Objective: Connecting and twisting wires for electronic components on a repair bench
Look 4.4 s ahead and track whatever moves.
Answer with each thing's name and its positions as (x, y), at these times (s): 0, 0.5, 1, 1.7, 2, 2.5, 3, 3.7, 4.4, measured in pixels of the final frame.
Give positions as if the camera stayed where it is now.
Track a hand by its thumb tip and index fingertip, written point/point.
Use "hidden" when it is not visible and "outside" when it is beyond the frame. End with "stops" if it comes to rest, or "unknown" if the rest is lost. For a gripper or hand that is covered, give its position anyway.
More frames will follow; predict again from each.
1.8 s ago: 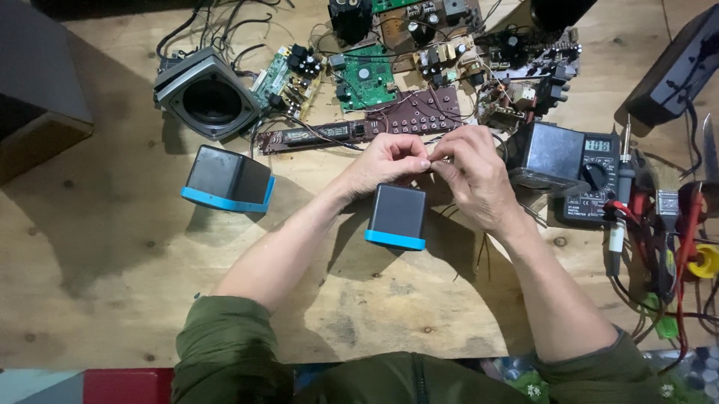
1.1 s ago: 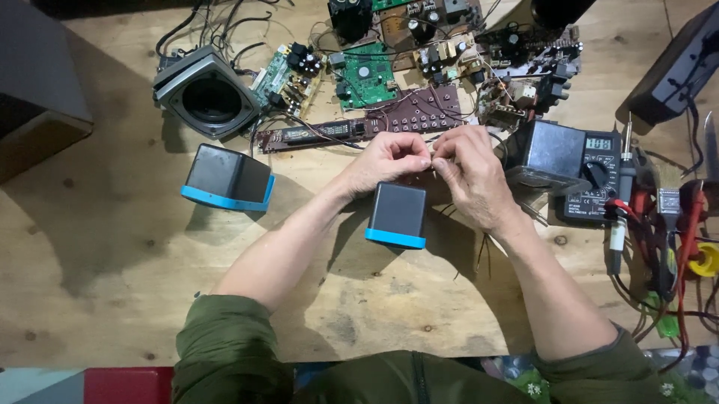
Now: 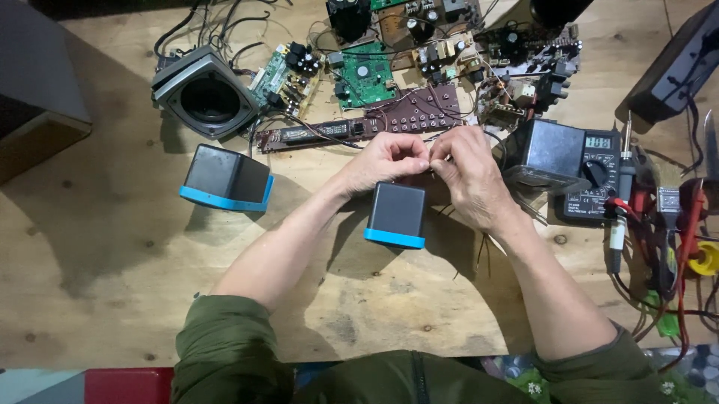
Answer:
right hand: (431, 161)/(438, 162) (453, 148)/(452, 150) (438, 159)/(437, 155) (438, 157)/(438, 156) (449, 150)/(448, 150) (435, 163)/(434, 165) (439, 156)/(439, 157) (434, 159)/(433, 157) (445, 151)/(439, 152)

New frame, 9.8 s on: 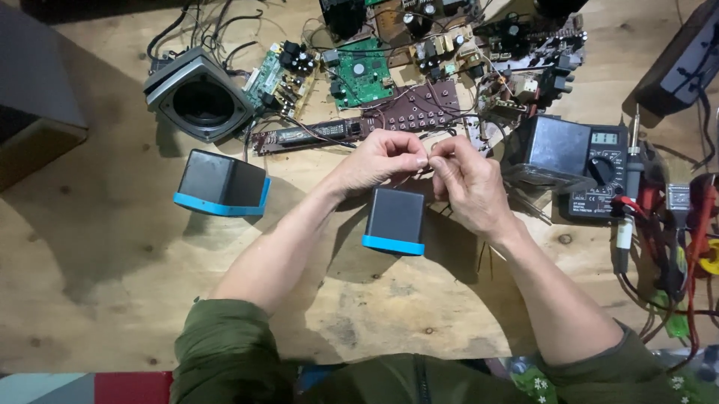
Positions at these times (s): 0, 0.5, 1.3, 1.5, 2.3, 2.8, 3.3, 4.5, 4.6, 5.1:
right hand: (432, 159)/(430, 160) (443, 154)/(438, 151) (436, 156)/(431, 149) (438, 149)/(433, 143) (433, 156)/(430, 150) (437, 163)/(438, 161) (436, 164)/(432, 160) (438, 171)/(435, 164) stops

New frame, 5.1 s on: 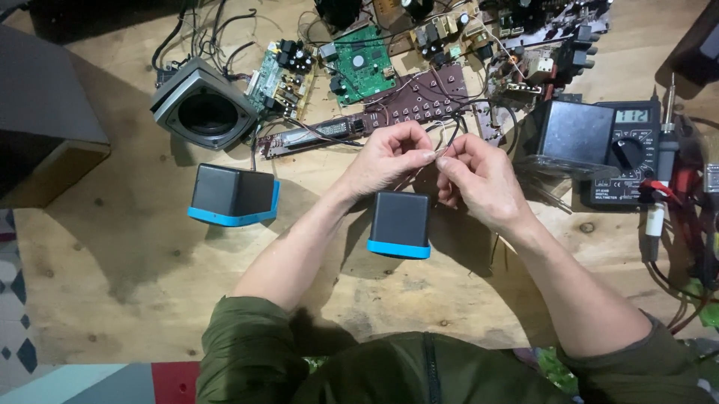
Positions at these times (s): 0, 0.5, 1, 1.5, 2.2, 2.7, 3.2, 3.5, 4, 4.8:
left hand: (434, 154)/(431, 151) (432, 152)/(430, 155) (432, 151)/(430, 155) (431, 156)/(431, 159) (429, 158)/(429, 158) (427, 161)/(426, 163) (431, 168)/(428, 167) stops
right hand: (440, 161)/(439, 163) (438, 156)/(441, 157) (437, 151)/(431, 142) (439, 156)/(436, 151) (440, 153)/(434, 149) (430, 160)/(424, 155) (436, 164)/(435, 169) (437, 161)/(435, 168) (435, 165)/(426, 159) (441, 156)/(436, 159)

